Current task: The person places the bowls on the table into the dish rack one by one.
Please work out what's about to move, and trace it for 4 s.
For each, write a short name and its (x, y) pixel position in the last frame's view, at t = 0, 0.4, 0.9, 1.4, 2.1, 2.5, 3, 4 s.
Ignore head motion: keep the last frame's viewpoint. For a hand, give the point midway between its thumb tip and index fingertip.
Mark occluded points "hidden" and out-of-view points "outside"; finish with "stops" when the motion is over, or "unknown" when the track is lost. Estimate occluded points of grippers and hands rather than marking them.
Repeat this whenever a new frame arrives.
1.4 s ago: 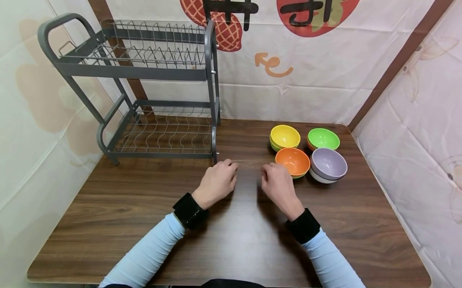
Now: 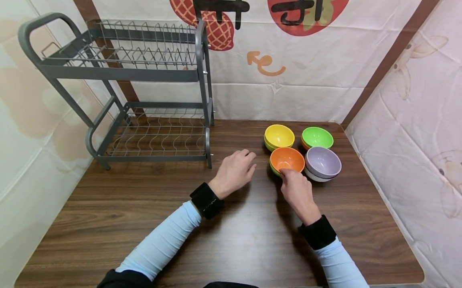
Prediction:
orange bowl: (287, 160) (287, 160) (282, 150) (267, 142) (242, 138) (231, 139) (222, 138) (176, 132)
left hand: (245, 162) (243, 158) (235, 150) (224, 144) (216, 145) (215, 144) (211, 142) (166, 135)
right hand: (270, 174) (272, 172) (267, 163) (253, 157) (231, 155) (221, 156) (211, 155) (201, 153)

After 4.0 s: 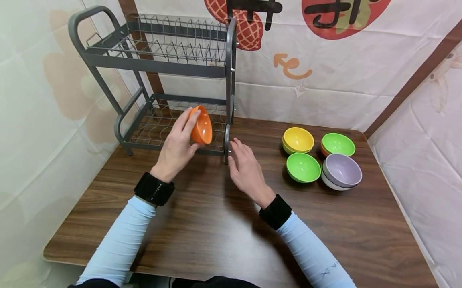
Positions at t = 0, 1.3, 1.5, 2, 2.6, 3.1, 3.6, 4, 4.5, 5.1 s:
orange bowl: (201, 126) (158, 102) (159, 104) (160, 104) (158, 104) (159, 104) (156, 101) stops
left hand: (190, 129) (151, 98) (150, 98) (148, 99) (143, 99) (146, 101) (170, 110) (218, 150) (226, 156) (265, 156)

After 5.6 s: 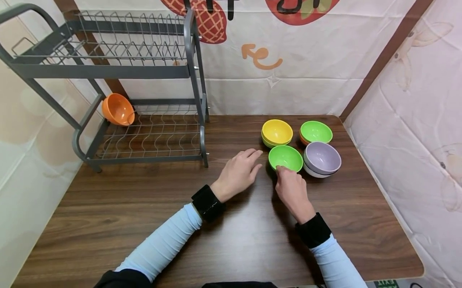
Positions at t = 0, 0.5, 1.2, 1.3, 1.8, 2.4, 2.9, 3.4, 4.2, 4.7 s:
green bowl: (285, 159) (281, 160) (254, 145) (248, 144) (221, 141) (205, 139) (167, 124) (140, 112) stops
left hand: (252, 158) (243, 154) (225, 149) (222, 148) (206, 144) (191, 140) (159, 127) (134, 113) stops
right hand: (269, 175) (266, 173) (238, 159) (234, 157) (207, 155) (193, 156) (192, 152) (191, 156) stops

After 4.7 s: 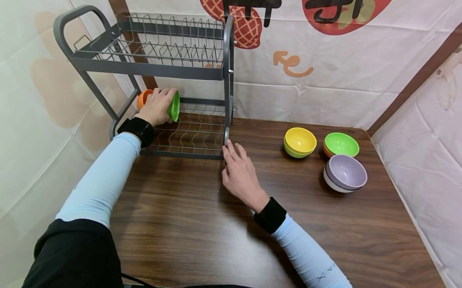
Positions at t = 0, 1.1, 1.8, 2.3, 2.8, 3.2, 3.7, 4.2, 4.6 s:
left hand: (165, 106) (163, 106) (170, 104) (216, 153) (231, 164) (245, 165) (267, 163) (292, 169) (300, 172)
right hand: (216, 156) (216, 156) (218, 155) (224, 159) (240, 161) (254, 161) (290, 166) (320, 170) (329, 178)

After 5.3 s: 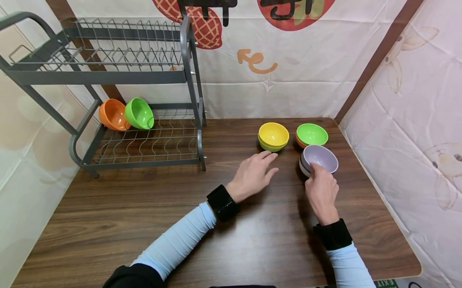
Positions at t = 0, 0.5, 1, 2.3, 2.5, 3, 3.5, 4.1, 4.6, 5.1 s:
lavender bowl: (320, 159) (318, 158) (305, 149) (266, 145) (263, 145) (249, 142) (234, 139) (194, 138) (163, 126) (157, 120)
left hand: (268, 162) (264, 158) (258, 152) (236, 149) (237, 148) (235, 145) (223, 141) (187, 141) (159, 128) (152, 122)
right hand: (301, 167) (300, 165) (289, 159) (252, 157) (249, 157) (235, 155) (222, 153) (206, 154) (194, 156) (191, 157)

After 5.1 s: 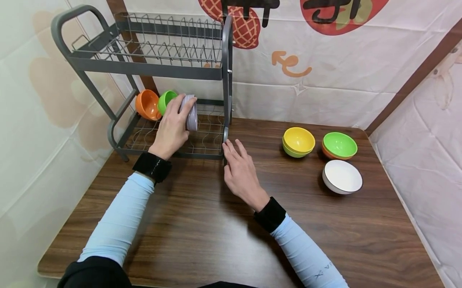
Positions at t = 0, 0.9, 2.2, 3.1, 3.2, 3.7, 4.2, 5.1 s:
lavender bowl: (190, 113) (193, 108) (196, 109) stops
left hand: (183, 115) (186, 108) (186, 107) (186, 107) (186, 107) (189, 107) (201, 106) (239, 149)
right hand: (217, 153) (215, 153) (214, 154) (213, 155) (213, 155) (214, 155) (224, 154) (252, 153)

